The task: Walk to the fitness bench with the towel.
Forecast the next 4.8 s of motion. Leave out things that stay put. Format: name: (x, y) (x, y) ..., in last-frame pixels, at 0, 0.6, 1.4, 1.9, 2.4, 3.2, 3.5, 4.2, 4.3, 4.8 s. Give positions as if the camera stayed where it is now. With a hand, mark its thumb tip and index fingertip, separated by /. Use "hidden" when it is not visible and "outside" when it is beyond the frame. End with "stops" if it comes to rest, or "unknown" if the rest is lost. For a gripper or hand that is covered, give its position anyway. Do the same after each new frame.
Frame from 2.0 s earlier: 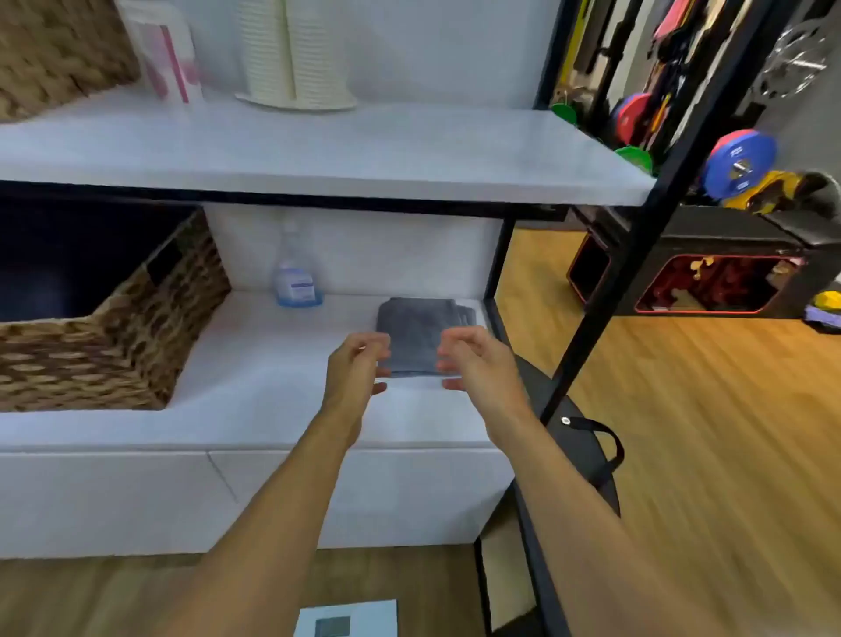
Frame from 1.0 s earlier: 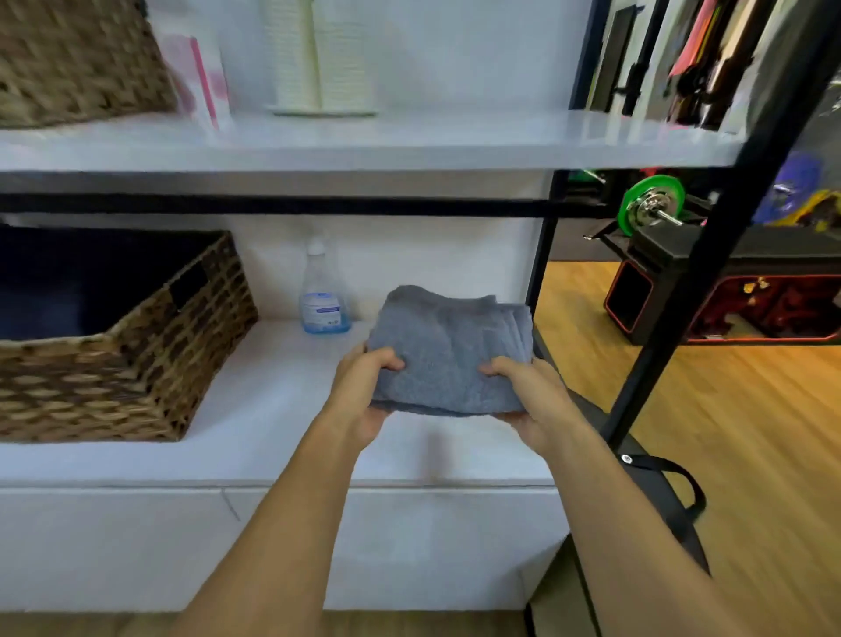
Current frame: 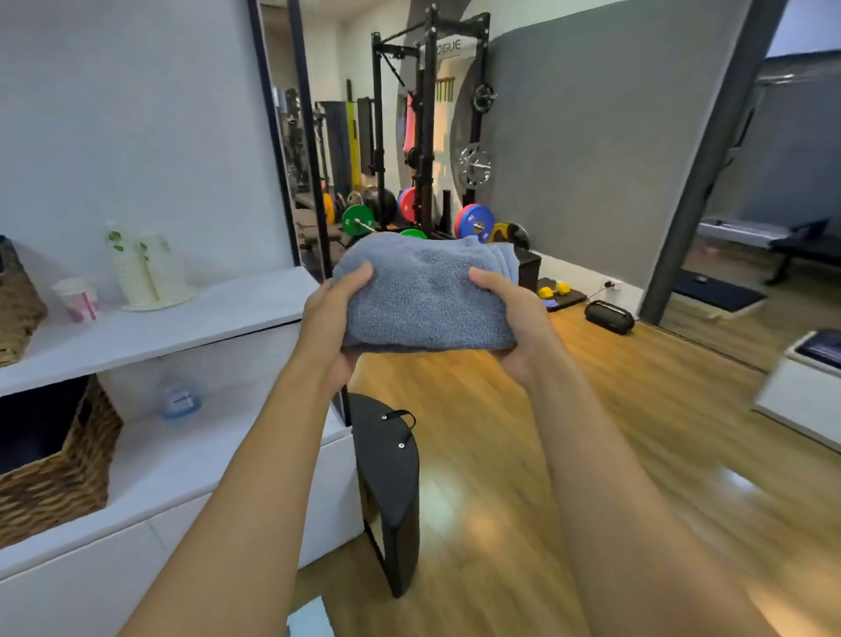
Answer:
grey-blue towel: (426, 294) (836, 253) (790, 200) (789, 182) (796, 173) (822, 163) outside outside outside outside
left hand: (373, 268)/(376, 270) (787, 228)/(773, 229) (769, 185)/(765, 187) (771, 171)/(771, 173) (781, 165)/(780, 167) (809, 157)/(808, 159) (832, 156)/(831, 158) outside outside outside
right hand: (462, 274)/(461, 277) outside (820, 193)/(818, 196) (808, 174)/(809, 180) (812, 169)/(812, 170) (836, 159)/(836, 161) outside outside outside outside

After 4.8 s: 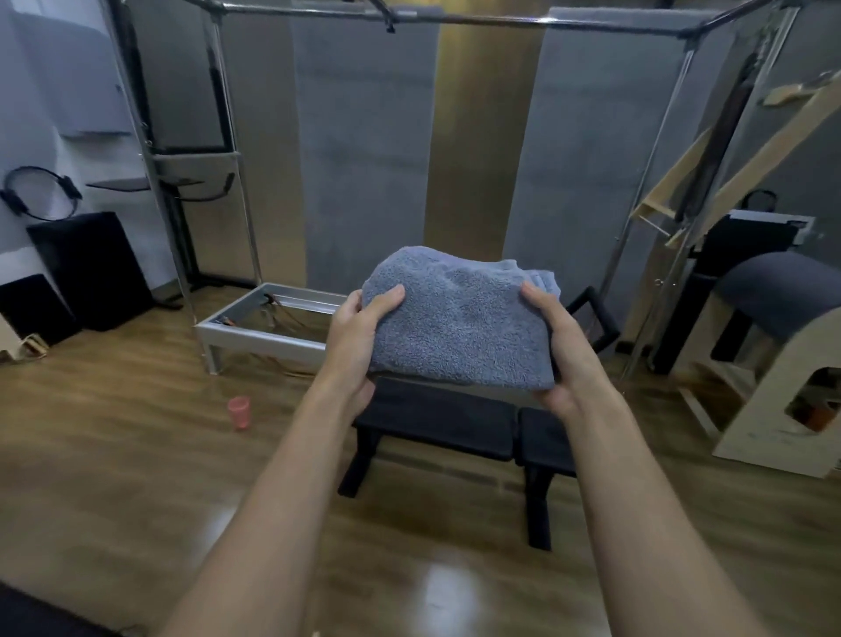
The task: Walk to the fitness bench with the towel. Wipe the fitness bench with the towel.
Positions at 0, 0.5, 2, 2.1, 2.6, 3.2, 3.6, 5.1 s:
grey-blue towel: (460, 319) (449, 261) (364, 380) (366, 396) (365, 398) (365, 380) (355, 395) (344, 386)
left hand: (404, 292)/(402, 288) (418, 243)/(415, 245) (341, 382)/(343, 384) (337, 386)/(341, 385) (337, 388)/(341, 384) (337, 386)/(340, 385) (337, 389)/(337, 390) (322, 373)/(324, 376)
right hand: (518, 286)/(496, 294) (474, 251)/(464, 252) (372, 393)/(369, 381) (355, 409)/(359, 396) (344, 406)/(348, 395) (350, 384)/(356, 378) (341, 400)/(344, 394) (328, 394)/(329, 383)

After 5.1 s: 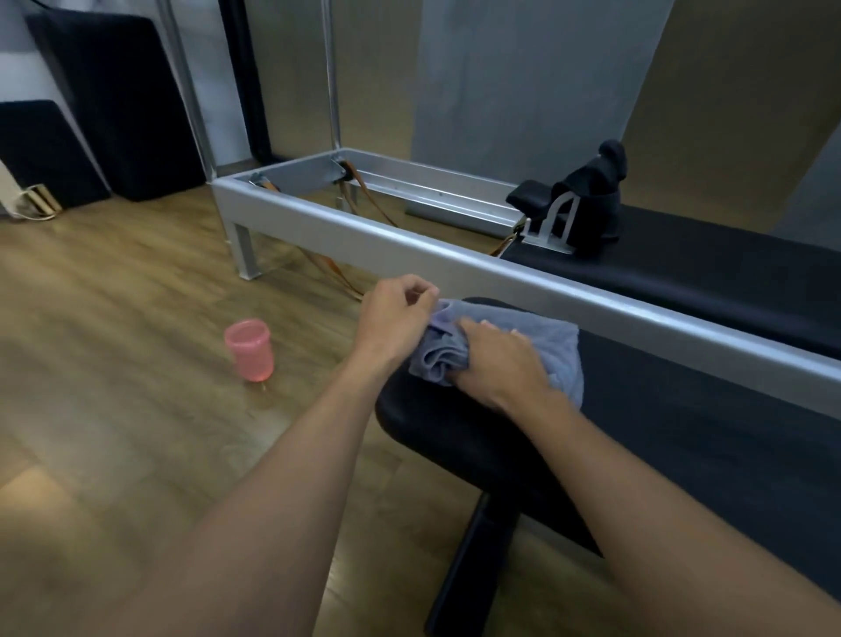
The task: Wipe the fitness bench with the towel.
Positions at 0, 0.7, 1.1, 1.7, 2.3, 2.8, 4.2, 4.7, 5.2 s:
grey-blue towel: (499, 344) (458, 387) (478, 432) (555, 491) (484, 447) (494, 454) (651, 457) (651, 417) (662, 369)
left hand: (435, 286)/(438, 296) (426, 284)/(428, 292) (444, 288)/(447, 301) (458, 338)/(446, 315) (452, 339)/(443, 317) (448, 337)/(440, 328) (541, 376)/(541, 350) (536, 390)/(537, 354) (543, 368)/(548, 347)
right hand: (443, 361)/(449, 326) (391, 434)/(394, 377) (411, 483)/(399, 427) (521, 569)/(491, 522) (422, 496)/(398, 454) (427, 492)/(396, 439) (583, 452)/(590, 405) (587, 422)/(594, 392) (606, 374)/(612, 355)

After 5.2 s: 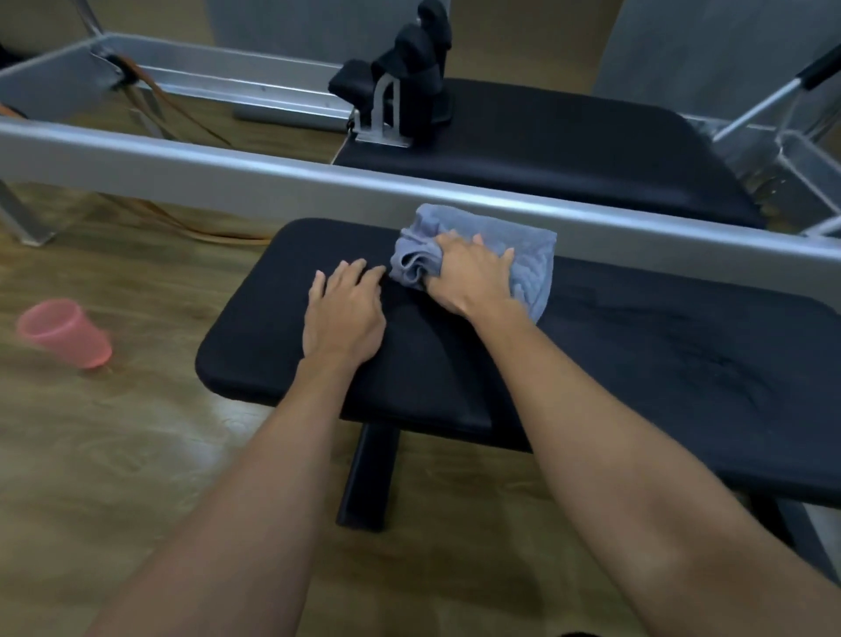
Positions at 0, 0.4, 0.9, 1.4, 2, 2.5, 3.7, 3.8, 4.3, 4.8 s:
grey-blue towel: (477, 257) (520, 383) (531, 263) (541, 359) (556, 347) (588, 293) (629, 346) (653, 408) (651, 288) (727, 404)
left hand: (371, 284)/(376, 260) (418, 286)/(422, 264) (415, 281)/(424, 261) (415, 284)/(421, 262) (440, 291)/(449, 269) (477, 300)/(476, 275) (486, 307)/(479, 280) stops
right hand: (430, 274)/(438, 253) (463, 423)/(466, 349) (486, 269)/(492, 254) (479, 360)/(489, 313) (496, 357)/(508, 315) (536, 291)/(546, 268) (574, 362)/(577, 321) (594, 435)/(594, 372) (605, 270)/(602, 259) (663, 416)/(664, 361)

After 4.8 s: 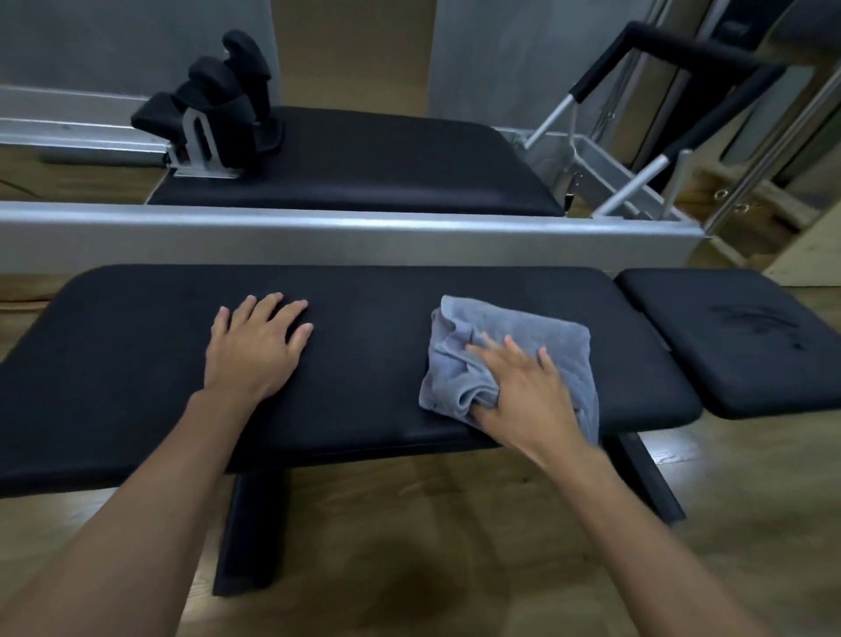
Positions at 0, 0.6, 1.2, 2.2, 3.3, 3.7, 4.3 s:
grey-blue towel: (511, 368) (489, 282) (528, 371) (563, 355) (597, 317) (587, 285) (647, 327)
left hand: (304, 322)/(299, 300) (362, 300)/(356, 287) (382, 313)/(371, 292) (469, 324)/(465, 308) (508, 322)/(502, 307) (511, 318)/(501, 305) (558, 323)/(547, 312)
right hand: (462, 390)/(467, 342) (450, 276)/(453, 269) (483, 375)/(480, 332) (520, 362)/(517, 324) (552, 318)/(551, 292) (557, 288)/(554, 278) (606, 315)/(597, 298)

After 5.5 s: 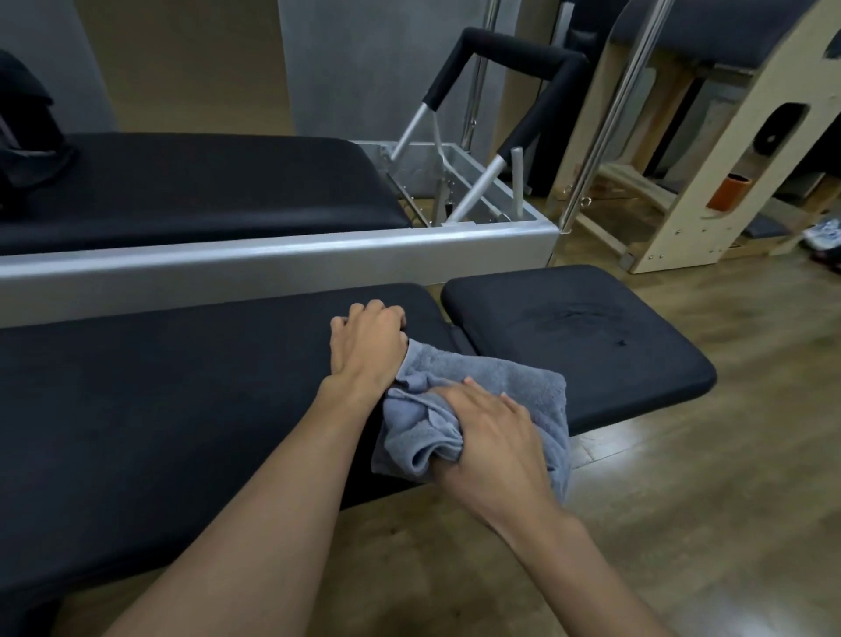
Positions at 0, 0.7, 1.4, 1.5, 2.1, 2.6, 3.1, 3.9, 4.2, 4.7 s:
grey-blue towel: (474, 414) (429, 360) (515, 308) (509, 300) (589, 390) (554, 300) (620, 370) (654, 372) (609, 314) (637, 332)
left hand: (392, 323)/(402, 318) (368, 294)/(384, 292) (433, 301)/(433, 306) (431, 296)/(429, 299) (469, 293)/(451, 295) (484, 291)/(478, 304) (497, 295)/(488, 286) (491, 293)/(486, 284) (489, 294)/(484, 284) (505, 298)/(501, 286)
right hand: (425, 439)/(423, 396) (364, 376)/(373, 350) (477, 319)/(477, 302) (463, 301)/(467, 285) (548, 427)/(534, 377) (513, 297)/(515, 289) (584, 401)/(568, 361) (618, 383)/(602, 351) (568, 307)/(572, 308) (597, 345)/(594, 320)

